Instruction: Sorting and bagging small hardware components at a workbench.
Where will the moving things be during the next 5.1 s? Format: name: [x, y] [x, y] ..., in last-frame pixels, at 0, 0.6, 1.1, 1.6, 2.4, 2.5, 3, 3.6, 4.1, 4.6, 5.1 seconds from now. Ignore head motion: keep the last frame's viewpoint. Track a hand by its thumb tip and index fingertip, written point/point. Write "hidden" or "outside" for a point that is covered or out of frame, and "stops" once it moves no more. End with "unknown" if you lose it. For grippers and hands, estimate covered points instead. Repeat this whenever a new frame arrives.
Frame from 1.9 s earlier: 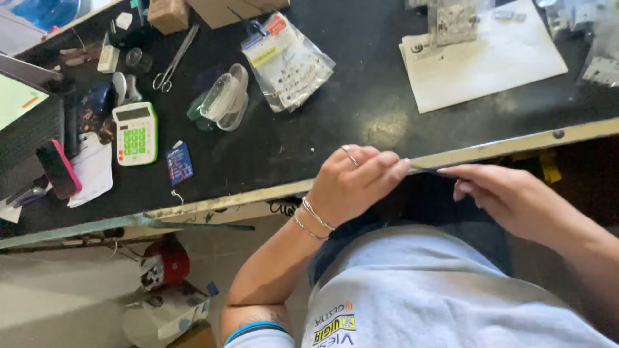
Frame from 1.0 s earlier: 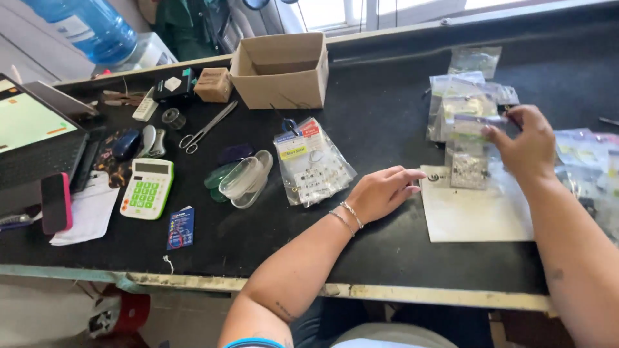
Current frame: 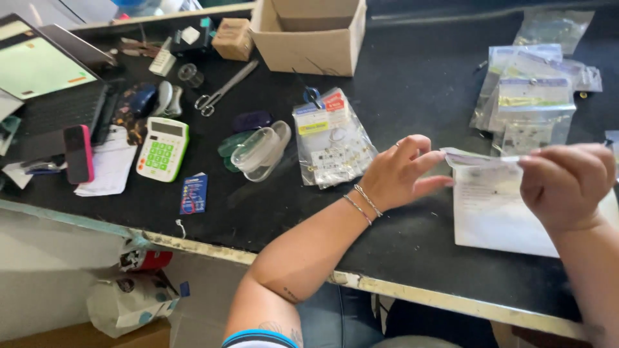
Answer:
black zip tie: hidden hidden [467, 150] [476, 151] [481, 170] [481, 169] [473, 161] [463, 172] [475, 166] [488, 160] [489, 216]
clear labeled hardware bag: [486, 174] [456, 168] [430, 162] [433, 161] [455, 166] [458, 169] [440, 173] [437, 184] [413, 156] [429, 187] [438, 189]
left hand: [450, 182]/[441, 155] [431, 175]/[443, 160] [416, 147]/[426, 138] [419, 151]/[431, 133] [437, 169]/[453, 143] [437, 171]/[456, 146] [421, 153]/[435, 133] [436, 161]/[445, 144] [409, 135]/[416, 122] [431, 152]/[434, 145] [430, 152]/[441, 150]
right hand: [526, 173]/[519, 164] [483, 165]/[496, 149] [472, 151]/[485, 160] [486, 152]/[498, 166] [476, 162]/[472, 179] [476, 163]/[472, 179] [470, 164]/[477, 164] [467, 175]/[449, 176] [501, 172]/[483, 173] [478, 163]/[476, 152] [458, 183]/[470, 207]

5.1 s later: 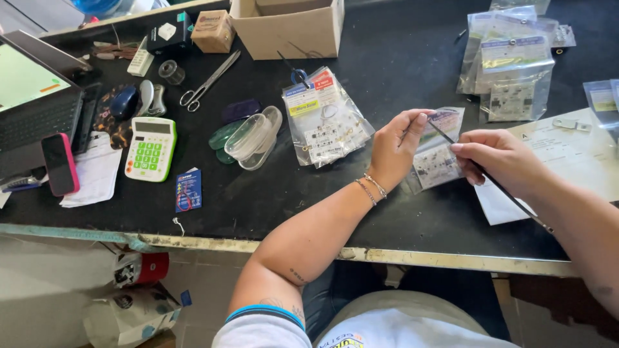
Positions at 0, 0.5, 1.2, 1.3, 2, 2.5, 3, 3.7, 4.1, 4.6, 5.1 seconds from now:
black zip tie: [486, 174] [475, 169] [481, 172] [481, 172] [484, 177] [478, 173] [453, 179] [469, 184] [472, 173] [468, 171] [473, 164]
clear labeled hardware bag: [435, 150] [440, 152] [444, 156] [445, 157] [441, 154] [439, 157] [441, 159] [438, 163] [440, 156] [435, 151] [430, 152]
left hand: [423, 118]/[433, 116] [434, 132]/[445, 116] [431, 144]/[454, 126] [432, 145]/[456, 127] [433, 132]/[443, 121] [439, 135]/[446, 125] [434, 137]/[446, 129] [439, 136]/[446, 140] [432, 134]/[447, 123] [430, 126]/[428, 104] [423, 126]/[423, 104]
right hand: [452, 146]/[466, 168] [453, 142]/[458, 161] [457, 134]/[452, 152] [456, 137]/[451, 153] [454, 138]/[460, 160] [459, 135]/[447, 154] [446, 143]/[435, 158] [452, 138]/[451, 156] [450, 134]/[458, 155] [451, 143]/[451, 161] [452, 137]/[440, 152]

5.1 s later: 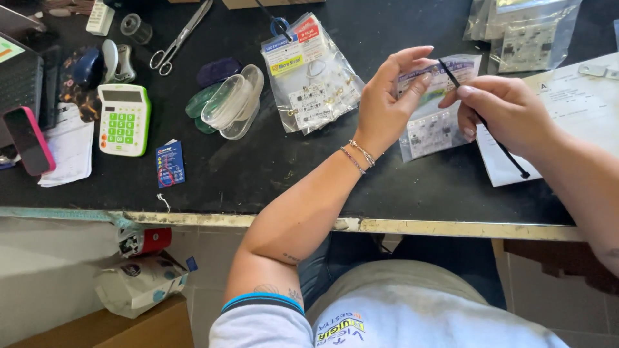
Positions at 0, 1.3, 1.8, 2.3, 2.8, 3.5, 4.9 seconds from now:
black zip tie: [483, 121] [483, 119] [480, 128] [484, 129] [481, 126] [482, 148] [537, 132]
clear labeled hardware bag: [435, 108] [432, 111] [431, 113] [440, 113] [457, 115] [430, 84] [448, 113]
clear labeled hardware bag: [534, 26] [534, 26] [534, 26] [534, 26] [534, 26] [534, 26] [444, 61]
left hand: [427, 78]/[429, 51] [423, 72]/[423, 60] [427, 76]/[428, 62] [436, 85]/[439, 69] [448, 85]/[462, 72] [413, 64]/[414, 38] [435, 82]/[422, 69]
right hand: [461, 90]/[445, 108] [462, 93]/[456, 119] [457, 103]/[465, 137] [458, 102]/[471, 137] [458, 97]/[461, 125] [449, 128]/[454, 155] [479, 83]/[487, 72]

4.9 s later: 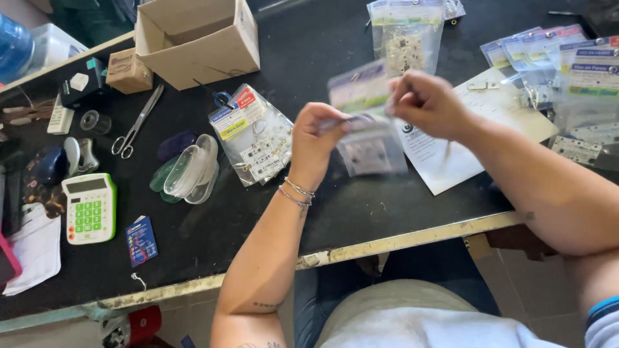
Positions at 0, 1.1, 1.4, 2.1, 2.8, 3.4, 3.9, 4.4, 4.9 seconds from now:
black zip tie: [449, 143] [461, 70] [466, 66] [450, 81] [434, 87] [421, 83] [436, 124] [423, 107] [420, 121]
clear labeled hardware bag: [369, 145] [354, 134] [358, 159] [380, 157] [384, 162] [381, 151] [377, 160] [374, 155] [371, 150]
clear labeled hardware bag: [363, 102] [362, 127] [369, 148] hidden hidden hidden hidden hidden hidden
clear labeled hardware bag: [406, 39] [406, 39] [406, 49] [390, 65] [379, 77] [379, 89] [386, 102] [379, 114] [369, 132]
left hand: [352, 123]/[339, 115] [330, 123]/[315, 96] [332, 126]/[321, 105] [369, 145]/[357, 129] [377, 152]/[360, 135] [369, 136]/[351, 126] [368, 145]/[351, 119] [361, 135]/[340, 122] [339, 122]/[320, 130]
right hand: [393, 114]/[396, 104] [421, 59]/[433, 42] [429, 49]/[436, 38] [410, 80]/[427, 57] [408, 81]/[411, 73] [398, 97]/[402, 86] [402, 101]/[400, 105] [400, 124]/[412, 119] [412, 140]/[372, 122]

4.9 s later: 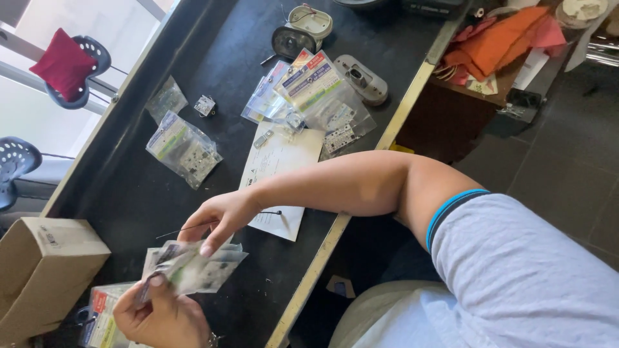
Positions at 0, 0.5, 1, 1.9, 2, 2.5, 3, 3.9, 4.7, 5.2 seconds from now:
black zip tie: [211, 223] [210, 218] [225, 217] [203, 174] [201, 169] [189, 148] [187, 206] [211, 211] [211, 140] [220, 213]
clear labeled hardware bag: [198, 271] [199, 261] [196, 262] [216, 252] [220, 251] [208, 256] [177, 257] [181, 248] [182, 256] [170, 259]
clear labeled hardware bag: [184, 150] [184, 150] [184, 150] [184, 150] [184, 150] [152, 169] [156, 236] hidden hidden hidden
clear labeled hardware bag: hidden hidden hidden hidden hidden hidden [153, 166] [153, 166] [171, 150] [131, 248]
left hand: [156, 274]/[148, 293] [186, 259]/[200, 262] [189, 269]/[188, 263] [203, 254]/[202, 241] [205, 253]/[204, 240] [193, 257]/[191, 240] [152, 261]/[157, 250] [159, 259]/[103, 271] [164, 257]/[172, 246] [153, 261]/[142, 256]
right hand: [204, 252]/[181, 251] [197, 240]/[190, 242] [195, 249]/[205, 235] [185, 149]/[200, 129] [186, 152]/[199, 126] [167, 156]/[169, 153] [182, 221]/[174, 214] [186, 227]/[184, 221] [186, 141]/[188, 140] [182, 225]/[183, 226]

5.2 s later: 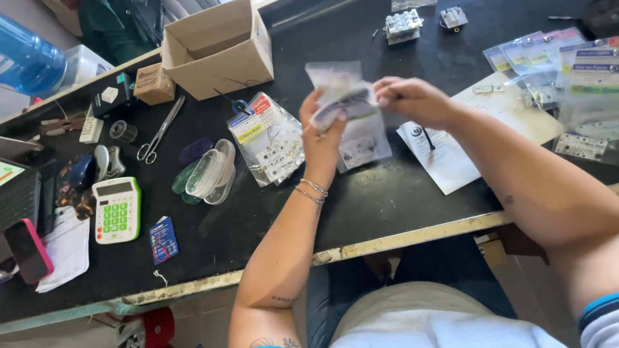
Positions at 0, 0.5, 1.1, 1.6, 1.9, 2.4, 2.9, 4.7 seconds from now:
black zip tie: [422, 126] [411, 102] [399, 105] [386, 111] [389, 111] [394, 109] [400, 109] hidden
clear labeled hardware bag: [356, 128] [359, 122] [356, 124] [361, 128] [362, 130] [365, 135] [365, 141] [380, 146]
left hand: [345, 117]/[338, 106] [355, 118]/[348, 109] [349, 117]/[348, 107] [355, 122]/[333, 98] [354, 123]/[337, 109] [350, 122]/[345, 116] [362, 124]/[359, 117] [376, 134]/[363, 143]
right hand: [380, 109]/[380, 111] [385, 96]/[375, 97] [384, 93]/[374, 55] [374, 108]/[375, 74] [375, 105]/[373, 83] [380, 103]/[375, 102] [387, 103]/[382, 102] [455, 22]/[450, 22]

